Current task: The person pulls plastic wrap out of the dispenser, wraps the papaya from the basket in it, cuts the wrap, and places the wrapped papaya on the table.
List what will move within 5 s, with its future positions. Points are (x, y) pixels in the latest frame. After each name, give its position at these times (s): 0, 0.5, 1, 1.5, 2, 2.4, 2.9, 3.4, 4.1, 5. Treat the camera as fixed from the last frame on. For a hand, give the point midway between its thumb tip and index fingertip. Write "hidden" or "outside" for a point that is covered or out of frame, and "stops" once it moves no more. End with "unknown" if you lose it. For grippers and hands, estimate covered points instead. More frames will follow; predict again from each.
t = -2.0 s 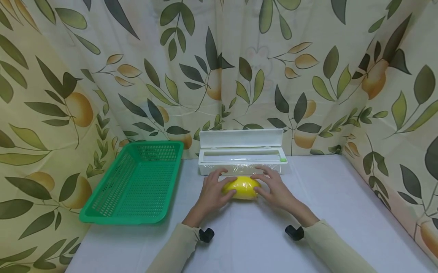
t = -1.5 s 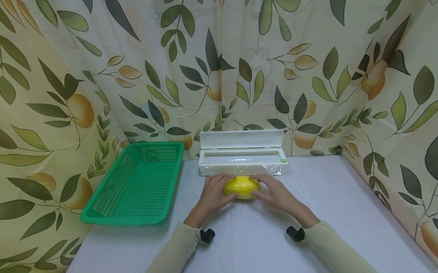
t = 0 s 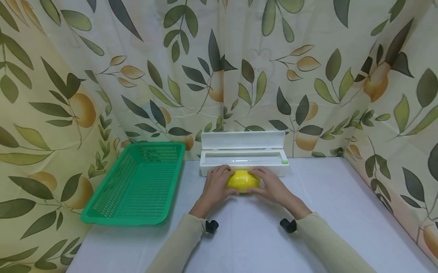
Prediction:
clear plastic wrap sheet: (242, 176) (245, 174) (243, 174) (244, 176) (242, 177) (242, 177) (242, 178) (244, 178) (250, 180) (259, 182)
left hand: (245, 181) (245, 179) (245, 177) (245, 177) (245, 178) (245, 178) (245, 179) (246, 176) (248, 177) (276, 165)
right hand: (255, 181) (257, 178) (257, 177) (261, 178) (273, 170) (285, 164) (288, 163) stops

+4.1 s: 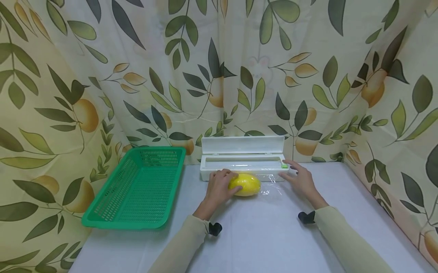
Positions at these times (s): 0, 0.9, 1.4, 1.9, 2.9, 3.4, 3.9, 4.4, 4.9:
small green slide cutter: (284, 166) (284, 166) (284, 166) (283, 166) (282, 167) (280, 167) (266, 167) (243, 167) (223, 167)
left hand: (247, 181) (276, 169) (290, 165) (294, 166) (293, 167) (290, 168) (275, 168) (253, 168) (232, 168)

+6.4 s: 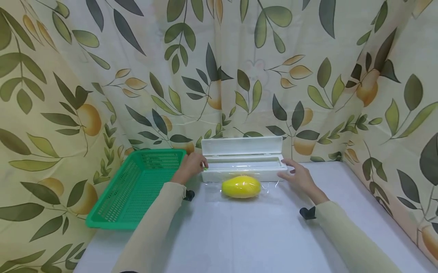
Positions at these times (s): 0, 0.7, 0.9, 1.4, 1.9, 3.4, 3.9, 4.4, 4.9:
yellow papaya: (241, 187) (241, 187) (241, 187) (240, 190) (241, 196) (240, 198) stops
clear plastic wrap sheet: (242, 185) (242, 186) (243, 186) (242, 187) (243, 192) (241, 194) (241, 197) (242, 198) (242, 201)
left hand: (214, 169) (217, 170) (216, 170) (216, 169) (218, 172) (212, 188) (216, 189) (214, 193) (214, 196)
right hand: (288, 167) (286, 173) (287, 175) (287, 173) (286, 175) (289, 181) (290, 184) (292, 193) (289, 200)

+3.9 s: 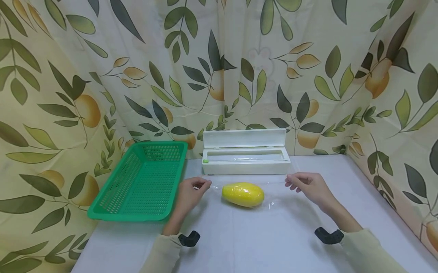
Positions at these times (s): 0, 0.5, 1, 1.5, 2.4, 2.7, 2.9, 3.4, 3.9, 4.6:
left hand: (218, 183) (216, 187) (216, 190) (217, 187) (218, 195) (218, 192) (220, 190) (230, 184) (245, 189) (248, 192)
right hand: (294, 178) (295, 187) (292, 194) (289, 193) (291, 193) (296, 189) (295, 183) (274, 170) (255, 177) (254, 186)

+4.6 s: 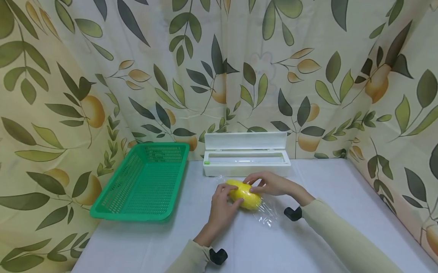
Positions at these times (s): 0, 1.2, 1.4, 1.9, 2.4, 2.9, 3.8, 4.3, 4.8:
yellow papaya: (244, 195) (252, 205) (252, 203) (251, 201) (252, 200) stops
clear plastic wrap sheet: (248, 199) (253, 216) (252, 215) (252, 211) (252, 211) (253, 211) (254, 207) (254, 202) (255, 199)
left hand: (248, 193) (253, 203) (253, 202) (252, 201) (252, 202) (252, 207) (257, 222) (259, 224) (258, 211)
right hand: (254, 188) (265, 203) (264, 203) (264, 201) (265, 202) (268, 204) (269, 224) (270, 216) (271, 213)

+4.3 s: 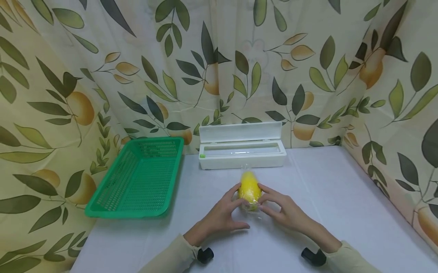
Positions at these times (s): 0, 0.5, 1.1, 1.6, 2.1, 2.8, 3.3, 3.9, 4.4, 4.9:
left hand: (256, 215) (254, 202) (252, 197) (257, 194) (256, 192) (256, 188) (257, 190) (255, 195) (255, 193) (257, 190)
right hand: (266, 207) (267, 204) (266, 195) (264, 195) (263, 194) (263, 190) stops

